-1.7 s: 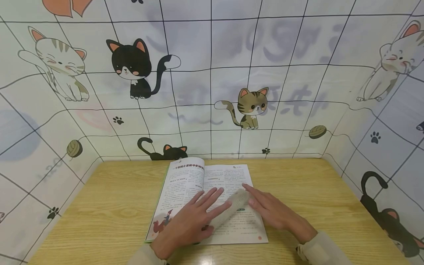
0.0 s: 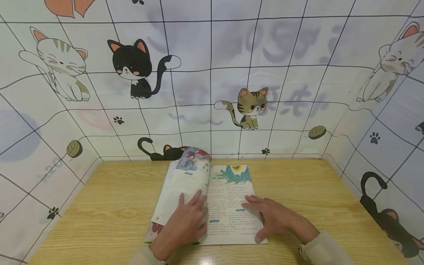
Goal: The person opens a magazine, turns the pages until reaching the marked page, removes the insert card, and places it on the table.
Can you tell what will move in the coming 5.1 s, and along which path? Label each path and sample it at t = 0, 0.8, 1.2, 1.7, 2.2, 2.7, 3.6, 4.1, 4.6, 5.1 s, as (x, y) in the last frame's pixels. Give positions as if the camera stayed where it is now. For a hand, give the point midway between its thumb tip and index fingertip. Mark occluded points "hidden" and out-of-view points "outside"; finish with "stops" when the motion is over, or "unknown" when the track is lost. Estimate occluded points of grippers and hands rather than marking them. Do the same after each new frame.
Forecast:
left hand: (208, 218) (207, 215) (207, 215) (207, 215) (215, 222) (212, 219) (222, 214) (215, 217) (211, 220) (207, 218)

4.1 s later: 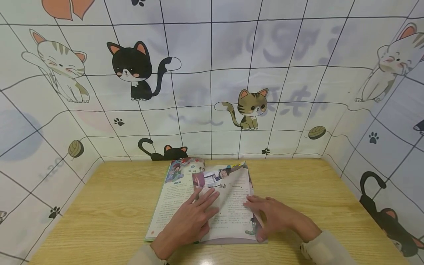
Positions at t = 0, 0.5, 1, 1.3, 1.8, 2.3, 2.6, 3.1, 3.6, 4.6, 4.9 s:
left hand: (215, 216) (211, 220) (207, 217) (207, 216) (207, 216) (207, 216) (209, 216) (215, 223) (212, 218) (219, 216) (218, 221)
right hand: (252, 221) (253, 222) (254, 223) (254, 223) (252, 222) (252, 220) (251, 218) (246, 209) (245, 195) (249, 201) (253, 222)

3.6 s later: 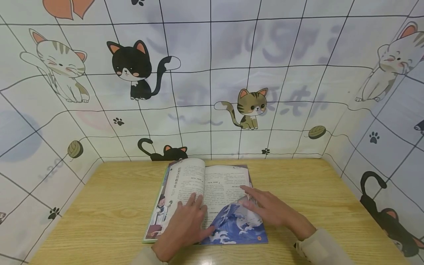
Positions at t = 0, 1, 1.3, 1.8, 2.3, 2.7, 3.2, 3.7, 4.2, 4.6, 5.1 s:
left hand: (212, 218) (219, 216) (218, 221) (211, 223) (209, 220) (207, 217) (207, 215) (208, 215) (214, 222) (214, 224) (226, 215)
right hand: (245, 195) (248, 202) (253, 222) (254, 223) (254, 223) (253, 223) (253, 222) (252, 221) (250, 217) (247, 209) (245, 199)

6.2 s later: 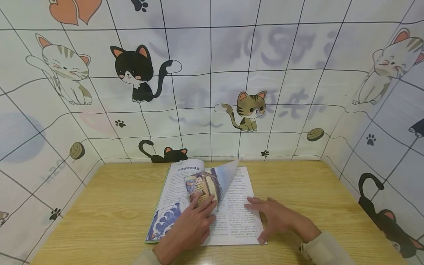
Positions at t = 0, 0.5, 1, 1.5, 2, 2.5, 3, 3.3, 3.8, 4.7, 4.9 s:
left hand: (213, 223) (209, 222) (206, 220) (208, 218) (215, 226) (217, 221) (225, 217) (219, 218) (211, 224) (207, 221) (207, 221)

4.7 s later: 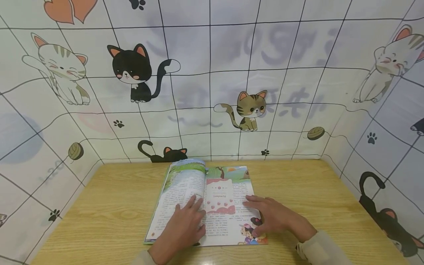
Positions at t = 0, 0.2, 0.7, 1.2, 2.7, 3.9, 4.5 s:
pink and white insert card: (220, 197) (220, 197) (220, 197) (220, 197) (219, 192) (231, 193) (264, 197)
right hand: (249, 217) (247, 209) (235, 186) (226, 185) (221, 185) (245, 176) (272, 177)

